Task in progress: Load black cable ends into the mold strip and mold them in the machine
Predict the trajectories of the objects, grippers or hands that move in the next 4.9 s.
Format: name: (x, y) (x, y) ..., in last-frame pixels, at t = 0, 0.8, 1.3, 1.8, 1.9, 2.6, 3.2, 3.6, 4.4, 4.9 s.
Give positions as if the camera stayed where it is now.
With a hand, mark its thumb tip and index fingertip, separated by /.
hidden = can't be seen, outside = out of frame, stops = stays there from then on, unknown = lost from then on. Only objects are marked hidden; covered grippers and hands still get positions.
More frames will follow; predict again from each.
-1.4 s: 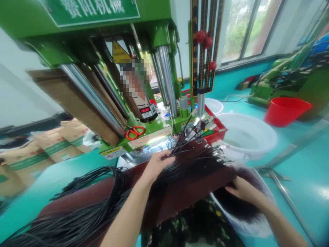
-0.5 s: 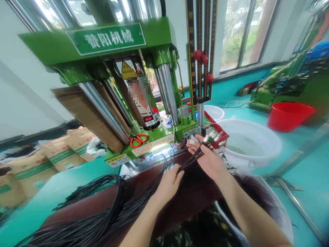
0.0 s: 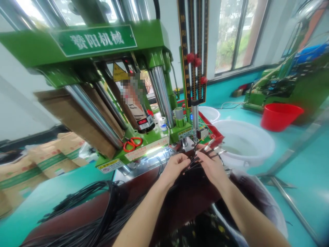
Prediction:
bunch of black cables with metal ends: (193, 159) (196, 155) (203, 168) (199, 193) (199, 195) (177, 190) (179, 199) (183, 201) (189, 204) (190, 208)
metal mold strip: hidden hidden hidden hidden hidden (174, 154) (181, 165) (189, 171) (189, 169) (187, 172)
left hand: (192, 159)/(188, 163) (191, 158)/(189, 163) (201, 172)/(197, 175) (203, 196)/(206, 199) (203, 193)/(207, 202) (178, 178)/(182, 184) (176, 182)/(181, 187) unknown
right hand: (198, 151)/(198, 146) (212, 146)/(205, 145) (214, 148)/(209, 143) (191, 191)/(182, 190) (193, 175)/(182, 172) (179, 155)/(175, 153) (189, 170)/(189, 172) (198, 176)/(193, 174) (200, 178)/(197, 173) (198, 182)/(194, 176)

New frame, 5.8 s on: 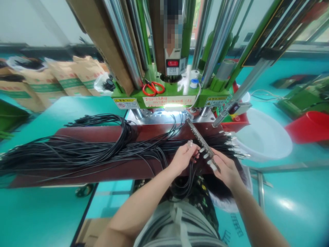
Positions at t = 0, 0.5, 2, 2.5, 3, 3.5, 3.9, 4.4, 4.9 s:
bunch of black cables with metal ends: (193, 172) (193, 170) (189, 175) (187, 173) (187, 177) (186, 150) (188, 144) stops
metal mold strip: (202, 142) (201, 144) (198, 147) (197, 147) (198, 148) (189, 131) stops
left hand: (197, 144)/(199, 150) (195, 147)/(192, 150) (186, 140)/(183, 146) (184, 140)/(180, 147) (185, 143)/(184, 146) (159, 143)/(165, 138) (148, 125)/(152, 126) (160, 123)/(162, 125) (160, 124)/(162, 126)
right hand: (212, 154)/(208, 148) (210, 156)/(206, 150) (210, 159)/(204, 152) (210, 158)/(204, 152) (211, 161)/(206, 153) (206, 130)/(206, 127) (196, 127)/(195, 125) (199, 124)/(197, 124) (199, 124)/(197, 125)

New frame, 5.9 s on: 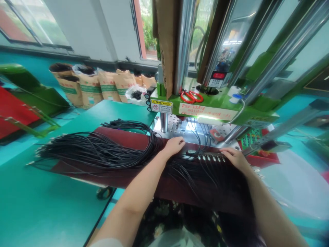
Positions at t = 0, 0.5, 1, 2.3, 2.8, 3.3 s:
bunch of black cables with molded ends: (202, 139) (202, 139) (202, 139) (205, 140) (204, 139) (215, 151)
left hand: (184, 143)/(185, 145) (184, 143)/(185, 145) (184, 142)/(185, 144) (202, 134)/(203, 135) (203, 131)/(202, 130) (218, 143)/(223, 146)
right hand: (224, 151)/(220, 152) (204, 120)/(204, 118) (197, 113)/(197, 111) unknown

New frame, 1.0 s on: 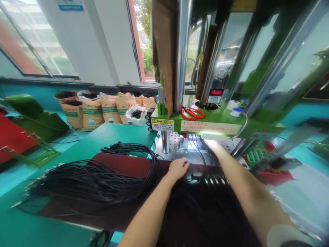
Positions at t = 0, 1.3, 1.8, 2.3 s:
bunch of black cables with molded ends: (200, 152) (208, 160) (208, 161) (222, 175)
left hand: (188, 164)/(189, 166) (205, 153)/(206, 155) (206, 151)/(205, 149) (224, 164)/(230, 167)

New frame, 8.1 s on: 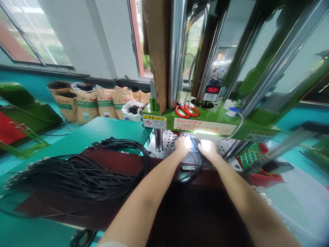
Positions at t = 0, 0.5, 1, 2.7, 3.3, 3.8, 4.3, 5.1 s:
bunch of black cables with metal ends: (198, 159) (198, 158) (197, 164) (199, 158) (193, 158) (202, 170) stops
left hand: (190, 142)/(189, 142) (191, 139)/(191, 136) (193, 140)/(193, 141) (190, 140)/(188, 135) (186, 216)/(191, 217) unknown
right hand: (200, 143)/(199, 141) (200, 141)/(199, 139) (196, 140)/(195, 141) (200, 140)/(198, 140) (185, 133)/(185, 129) (214, 187)/(204, 188) outside/(263, 228) (255, 238)/(254, 217)

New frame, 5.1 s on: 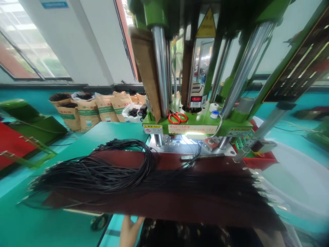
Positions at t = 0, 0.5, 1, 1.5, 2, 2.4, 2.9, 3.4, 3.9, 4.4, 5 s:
bunch of black cables with metal ends: hidden hidden hidden hidden (221, 183) (225, 165) (223, 186) (222, 184) (240, 226) (268, 221) (266, 206)
left hand: (144, 212)/(138, 206) (142, 212)/(136, 205) (142, 212)/(136, 206) (160, 238)/(163, 221) (213, 185)/(209, 180) (214, 176)/(208, 180) (210, 185)/(208, 183) (209, 180)/(210, 179) (201, 221)/(209, 220) (265, 211)/(257, 215) (257, 198)/(250, 202)
right hand: (250, 211)/(250, 195) (250, 216)/(251, 211) (249, 217)/(248, 208) (255, 222)/(252, 212) (257, 221)/(253, 208) (276, 224)/(269, 212) (273, 221)/(261, 215) (241, 222)/(232, 196) (275, 210)/(261, 198) (273, 211)/(262, 192) (288, 203)/(288, 205)

